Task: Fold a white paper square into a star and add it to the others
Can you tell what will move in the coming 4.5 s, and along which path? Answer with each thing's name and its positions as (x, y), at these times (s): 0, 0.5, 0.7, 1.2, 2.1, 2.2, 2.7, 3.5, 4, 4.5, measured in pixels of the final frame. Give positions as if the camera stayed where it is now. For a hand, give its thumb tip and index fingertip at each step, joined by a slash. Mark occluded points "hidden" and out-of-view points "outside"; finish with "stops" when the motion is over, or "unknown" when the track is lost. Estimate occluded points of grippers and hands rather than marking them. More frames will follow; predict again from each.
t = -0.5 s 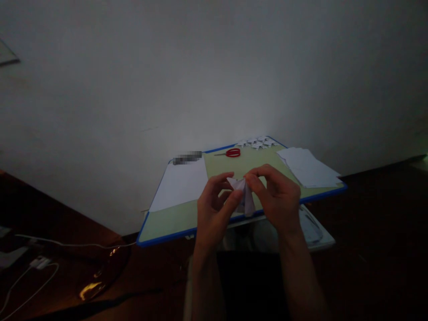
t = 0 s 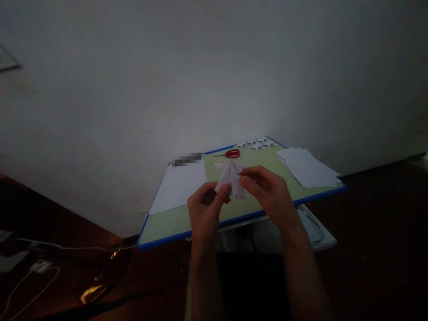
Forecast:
folded white paper: (230, 178) (233, 176) (232, 177) (231, 178) (233, 186) (230, 190) (227, 188) (233, 177) stops
left hand: (231, 185)/(228, 188) (228, 185)/(231, 187) (229, 185)/(231, 189) (228, 184)/(228, 188) (229, 188)/(220, 171) (228, 189)/(218, 171) (224, 186)/(215, 172) (228, 184)/(226, 181) stops
right hand: (238, 180)/(239, 175) (234, 188)/(240, 191) (236, 182)/(241, 193) (234, 184)/(238, 189) (244, 191)/(238, 184) (241, 195)/(230, 187) (236, 201)/(229, 192) (236, 192)/(235, 188) (234, 193)/(234, 195) (235, 191)/(239, 196)

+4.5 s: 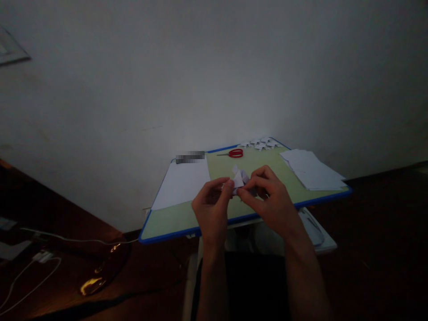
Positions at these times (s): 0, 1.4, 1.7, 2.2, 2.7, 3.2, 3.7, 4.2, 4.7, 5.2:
folded white paper: (239, 178) (240, 178) (239, 176) (240, 181) (242, 181) (239, 187) (234, 193) (230, 197) (226, 200) (228, 202)
left hand: (233, 181)/(229, 180) (234, 182)/(232, 181) (242, 187)/(235, 177) (237, 186)/(230, 175) (237, 186)/(230, 178) (234, 183)/(231, 181) (232, 183)/(230, 184) (230, 182)/(225, 179) (227, 185)/(224, 183) (230, 186)/(227, 184)
right hand: (239, 190)/(243, 196) (239, 187)/(242, 194) (242, 183)/(244, 185) (243, 184)/(244, 161) (241, 182)/(245, 164) (238, 189)/(241, 172) (243, 194)/(242, 194) (240, 193)/(237, 187) (240, 198)/(229, 194) (241, 200)/(231, 197)

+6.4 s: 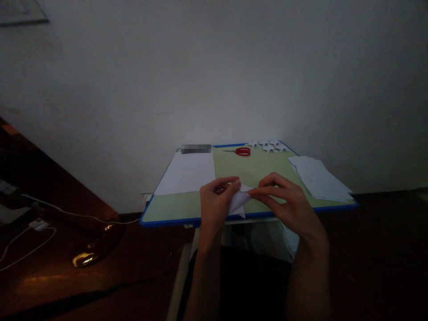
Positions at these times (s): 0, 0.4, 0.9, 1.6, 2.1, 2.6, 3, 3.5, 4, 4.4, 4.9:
folded white paper: (239, 199) (239, 199) (241, 199) (246, 181) (249, 179) (247, 181) (253, 172) (246, 169) (245, 165) (243, 163) (249, 157)
left hand: (242, 182)/(239, 179) (242, 182)/(240, 179) (246, 183)/(243, 181) (244, 174)/(231, 163) (245, 176)/(238, 178) (238, 174)/(237, 177) (249, 176)/(244, 173) (244, 172)/(238, 175) (245, 176)/(238, 173) (245, 173)/(238, 171) (248, 172)/(245, 176)
right hand: (253, 197)/(245, 193) (252, 196)/(248, 194) (253, 196)/(251, 194) (253, 179)/(254, 183) (255, 178)/(258, 186) (255, 178)/(260, 187) (251, 178)/(257, 186) (245, 183)/(250, 182) (247, 178)/(249, 174) (246, 178)/(247, 173) (249, 171)/(253, 168)

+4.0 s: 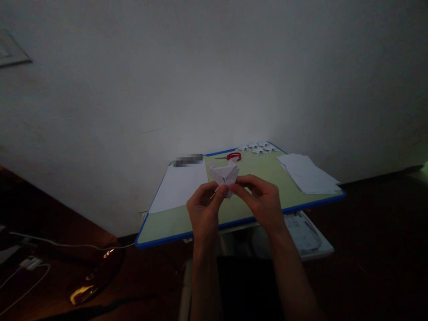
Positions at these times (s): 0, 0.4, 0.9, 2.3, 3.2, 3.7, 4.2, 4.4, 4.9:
folded white paper: (226, 177) (224, 174) (228, 169) (245, 168) (252, 175) (236, 168) (224, 175) (223, 175) (219, 175)
left hand: (226, 187)/(221, 184) (225, 184)/(220, 183) (228, 183)/(227, 186) (242, 188)/(241, 196) (245, 192)/(243, 200) (228, 183)/(224, 181) (228, 188)/(228, 194) (227, 187)/(228, 192) (219, 186)/(221, 193)
right hand: (229, 188)/(230, 184) (229, 188)/(228, 183) (229, 181)/(234, 178) (253, 171)/(254, 175) (268, 173)/(266, 182) (237, 183)/(239, 188) (230, 192)/(231, 194) (227, 195)/(232, 198) (221, 195)/(230, 201)

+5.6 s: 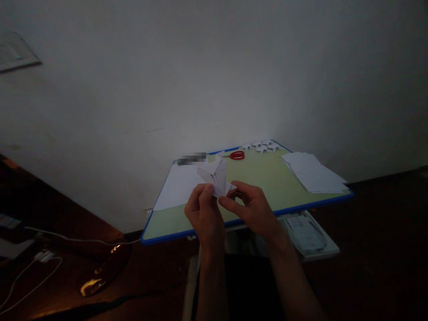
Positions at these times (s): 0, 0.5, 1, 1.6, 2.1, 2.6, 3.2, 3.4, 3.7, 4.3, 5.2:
folded white paper: (217, 178) (214, 181) (215, 181) (236, 176) (237, 186) (228, 185) (239, 180) (236, 183) (241, 189) (232, 192) (235, 191)
left hand: (211, 185)/(214, 195) (208, 183)/(208, 192) (209, 183)/(208, 188) (209, 183)/(211, 177) (226, 188)/(218, 182) (216, 183)/(218, 181) (235, 189)/(233, 185) (240, 191)/(237, 194) (241, 193)/(238, 197) (234, 190)/(228, 179) (240, 195)/(232, 188)
right hand: (218, 200)/(225, 204) (218, 202)/(224, 205) (224, 198)/(230, 203) (252, 178)/(253, 186) (250, 175)/(252, 182) (244, 191)/(236, 176) (241, 184)/(241, 178) (238, 187)/(238, 179) (238, 188)/(241, 181) (239, 199)/(234, 190) (238, 196)/(235, 187)

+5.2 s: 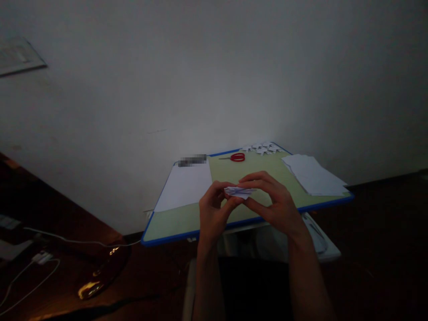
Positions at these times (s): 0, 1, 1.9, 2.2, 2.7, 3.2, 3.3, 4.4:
left hand: (243, 196)/(235, 189) (234, 188)/(228, 196) (240, 196)/(241, 213) (233, 195)/(233, 216) (225, 192)/(228, 213) (223, 192)/(226, 216) (224, 192)/(226, 215) (230, 197)/(232, 199)
right hand: (241, 198)/(238, 188) (238, 190)/(247, 199) (243, 192)/(247, 204) (240, 190)/(246, 203) (241, 186)/(244, 206) (234, 189)/(239, 204) (230, 192)/(235, 202) (237, 204)/(241, 200)

